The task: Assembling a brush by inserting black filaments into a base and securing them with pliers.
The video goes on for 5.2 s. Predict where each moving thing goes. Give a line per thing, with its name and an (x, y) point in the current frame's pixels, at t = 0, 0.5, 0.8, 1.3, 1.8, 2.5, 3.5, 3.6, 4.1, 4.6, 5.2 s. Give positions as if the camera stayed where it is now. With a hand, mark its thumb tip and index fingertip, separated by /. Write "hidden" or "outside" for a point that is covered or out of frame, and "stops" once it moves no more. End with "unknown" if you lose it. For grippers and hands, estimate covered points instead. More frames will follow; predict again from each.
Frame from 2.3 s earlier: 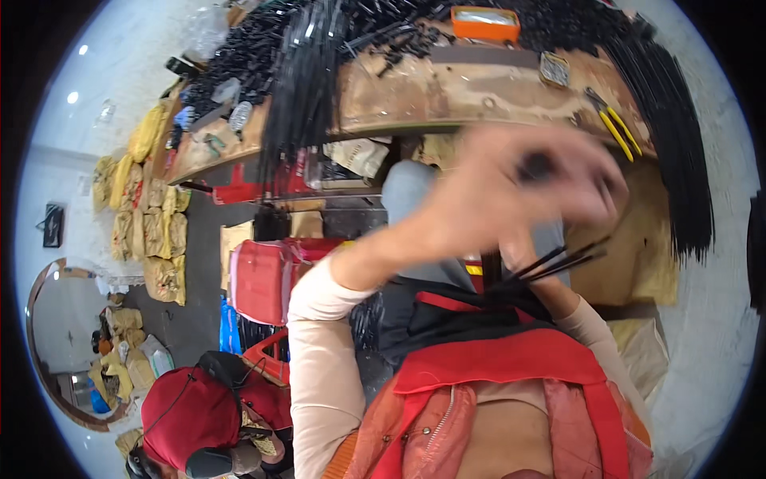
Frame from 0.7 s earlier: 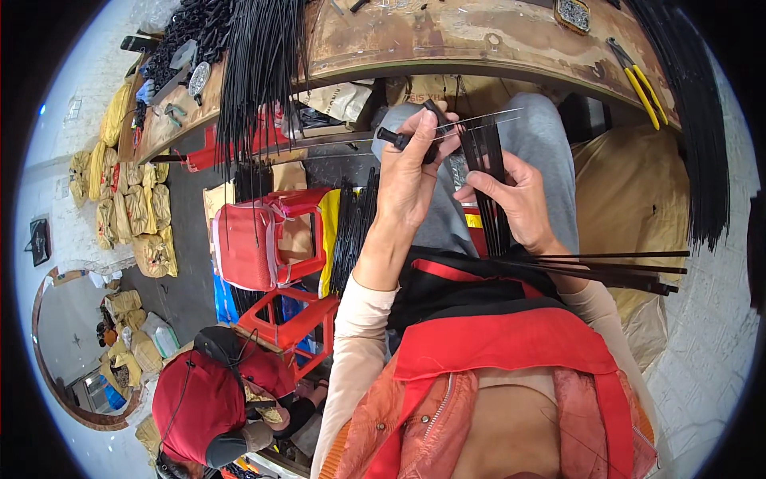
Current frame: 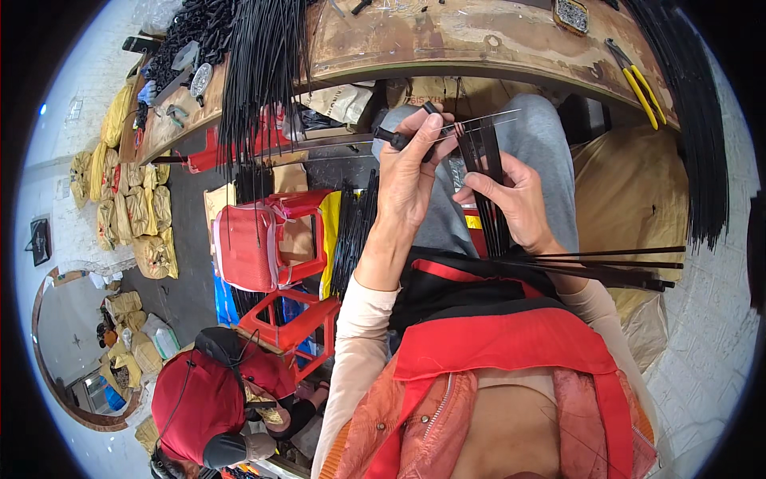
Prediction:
black plastic outer sleeve: (394, 139) (395, 140) (396, 140) (396, 140) (395, 150) (410, 149) (453, 94) (450, 90) stops
left hand: (433, 120)/(436, 112) (435, 120)/(434, 101) (437, 122)/(431, 99) (437, 125)/(440, 112) (445, 139)/(441, 116) (439, 137)/(458, 128) (452, 102)/(475, 87) (452, 101)/(460, 87) (451, 94)/(453, 85) (450, 96)/(450, 82) (449, 99)/(459, 84)
right hand: (471, 176)/(467, 167) (473, 175)/(470, 167) (474, 174)/(470, 166) (471, 174)/(468, 164) (470, 172)/(466, 160) (475, 167)/(465, 164) (480, 168)/(463, 150) (478, 168)/(463, 151) (479, 165)/(462, 145) (479, 164)/(462, 144) (482, 161)/(464, 139)

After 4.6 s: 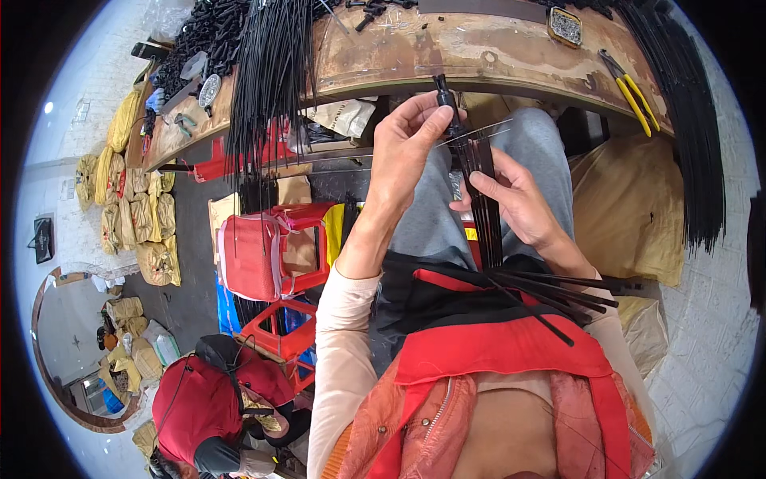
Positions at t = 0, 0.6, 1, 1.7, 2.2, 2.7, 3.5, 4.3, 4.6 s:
bundle of thin black wired ribs: (485, 213) (487, 211) (484, 209) (484, 212) (482, 210) (482, 213) (464, 217) (469, 196) (465, 193)
black plastic outer sleeve: (445, 98) (446, 104) (445, 104) (440, 104) (436, 106) (434, 113) (431, 117) (421, 107) (426, 89)
left hand: (448, 111)/(448, 97) (446, 114)/(457, 99) (435, 131)/(435, 101) (444, 122)/(443, 97) (445, 127)/(427, 103) (447, 147)/(417, 100) (441, 160)/(439, 134) (439, 149)/(443, 119) (422, 127)/(437, 117)
right hand: (476, 176)/(460, 157) (478, 173)/(461, 152) (474, 173)/(457, 156) (475, 177)/(456, 156) (472, 173)/(458, 159) (470, 176)/(453, 160) (467, 189)/(457, 176) (465, 169)/(454, 169) (468, 157)/(460, 152)

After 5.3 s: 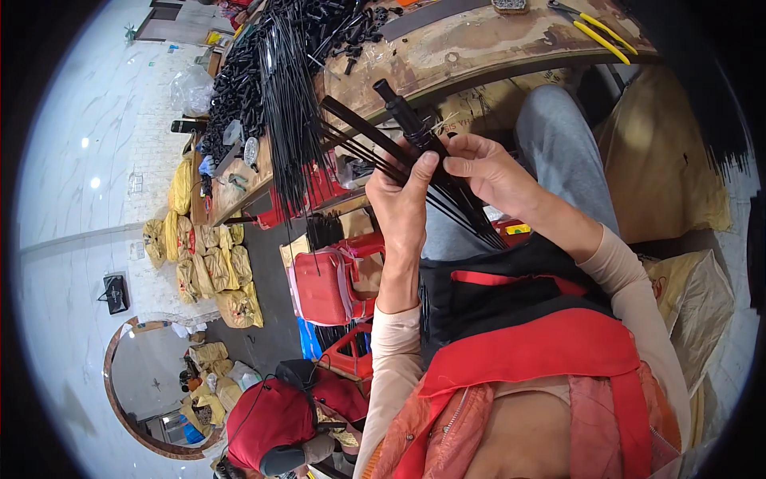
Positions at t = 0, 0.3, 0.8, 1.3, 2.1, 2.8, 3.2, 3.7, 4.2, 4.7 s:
bundle of thin black wired ribs: (455, 201) (453, 201) (454, 201) (453, 203) (501, 169) (476, 185) (477, 200) (464, 202) (441, 208) (456, 193)
black plastic outer sleeve: (399, 108) (397, 113) (395, 121) (396, 128) (477, 114) (461, 126) (487, 155) (467, 151) (435, 160) (451, 138)
yellow-handled pliers: (595, 30) (595, 30) (595, 30) (595, 30) (581, 19) (536, 155) (559, 210) (550, 216) (511, 216) (520, 179)
left hand: (432, 153)/(423, 141) (443, 153)/(434, 144) (441, 152)/(437, 142) (439, 158)/(439, 150) (508, 143)/(507, 128) (496, 167)/(502, 141) (515, 199)/(517, 161) (495, 193)/(507, 164) (461, 210)/(471, 191) (481, 183)/(487, 192)
right hand: (453, 162)/(450, 146) (449, 166)/(450, 152) (449, 170)/(447, 153) (452, 163)/(431, 161) (581, 30)/(590, 18) (567, 162)/(518, 132) (566, 263)/(548, 238) (554, 259)/(563, 232) (520, 200)/(554, 249) (523, 182)/(572, 197)

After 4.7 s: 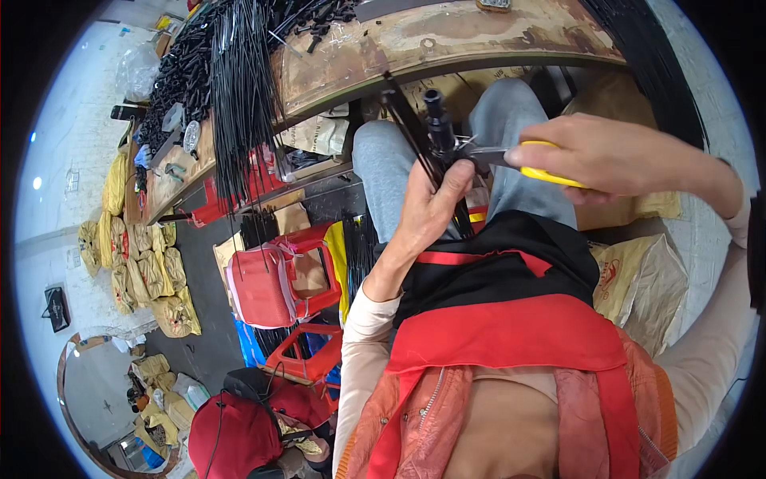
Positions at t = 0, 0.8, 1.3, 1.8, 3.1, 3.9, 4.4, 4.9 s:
bundle of thin black wired ribs: (438, 174) (442, 160) (440, 162) (443, 167) (438, 164) (432, 163) (419, 148) (423, 117)
black plastic outer sleeve: (437, 117) (435, 104) (434, 106) (437, 111) (435, 110) (433, 113) (387, 102) (412, 84)
yellow-handled pliers: (522, 160) (528, 121) (528, 129) (529, 135) (533, 166) (509, 158) (513, 50) outside
left hand: (467, 164)/(469, 174) (471, 150)/(468, 160) (470, 151)/(464, 162) (476, 158)/(473, 162) (469, 153)/(477, 136) (471, 157)/(470, 143) (433, 127)/(431, 107) (437, 101)/(445, 101)
right hand: (521, 164)/(560, 182) (540, 142)/(501, 104) (542, 136)/(504, 96) (545, 159)/(528, 111) (547, 198)/(535, 169) (518, 179)/(519, 165) (521, 70)/(510, 56) (509, 6)/outside

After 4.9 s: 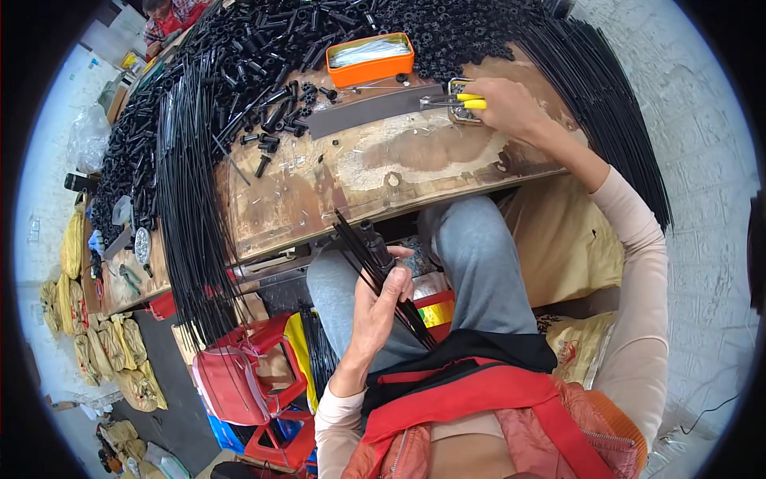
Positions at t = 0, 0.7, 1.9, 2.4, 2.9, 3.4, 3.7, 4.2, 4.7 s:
bundle of thin black wired ribs: (385, 281) (381, 340) (406, 362) (402, 356) (404, 357) (397, 366) (404, 348) (398, 312) (257, 361)
black plastic outer sleeve: (372, 239) (365, 298) (402, 318) (392, 311) (403, 313) (404, 329) (418, 310) (410, 269) (152, 358)
yellow-handled pliers: (464, 102) (490, 69) (472, 317) (465, 318) (485, 345) (488, 349) (494, 325) (487, 292) (487, 149)
left hand: (401, 267)/(408, 254) (399, 329)/(406, 311) (409, 369)/(432, 296) (395, 360)/(417, 287) (393, 352)/(440, 322) (392, 364)/(442, 328) (405, 349)/(448, 319) (397, 305)/(440, 289) (163, 375)/(178, 317)
right hand: (479, 108)/(470, 98) (466, 77)/(465, 84) (444, 334)/(433, 328) (428, 335)/(431, 322) (482, 359)/(479, 345) (479, 367)/(492, 354) (492, 346)/(500, 329) (484, 311)/(487, 290) (466, 202)/(472, 174)

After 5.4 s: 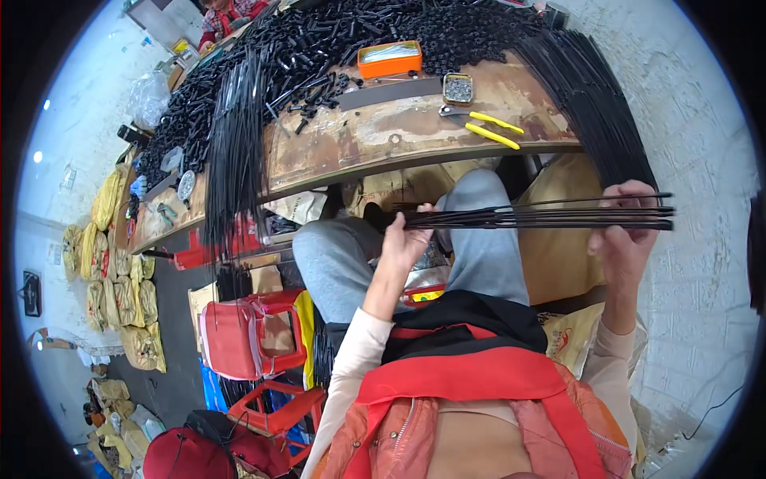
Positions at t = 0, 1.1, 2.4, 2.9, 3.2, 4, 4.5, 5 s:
bundle of thin black wired ribs: (533, 217) (411, 234) (359, 220) (357, 220) (360, 226) (421, 248) (423, 244) (431, 241)
small black notched cap: hidden hidden hidden (330, 94) (333, 131) (433, 189) (436, 183) (452, 182)
left hand: (395, 213)/(420, 207) (416, 234)/(406, 229) (351, 211)/(351, 201) (353, 209)/(353, 201) (358, 204)/(358, 195) (430, 217)/(433, 193) (435, 215)/(436, 188) (444, 209)/(442, 191)
right hand: (607, 223)/(623, 183) (420, 236)/(431, 218) (351, 145)/(348, 140) (335, 98)/(330, 90) (340, 125)/(336, 119) (454, 187)/(437, 179) (456, 186)/(442, 175) (464, 203)/(463, 180)

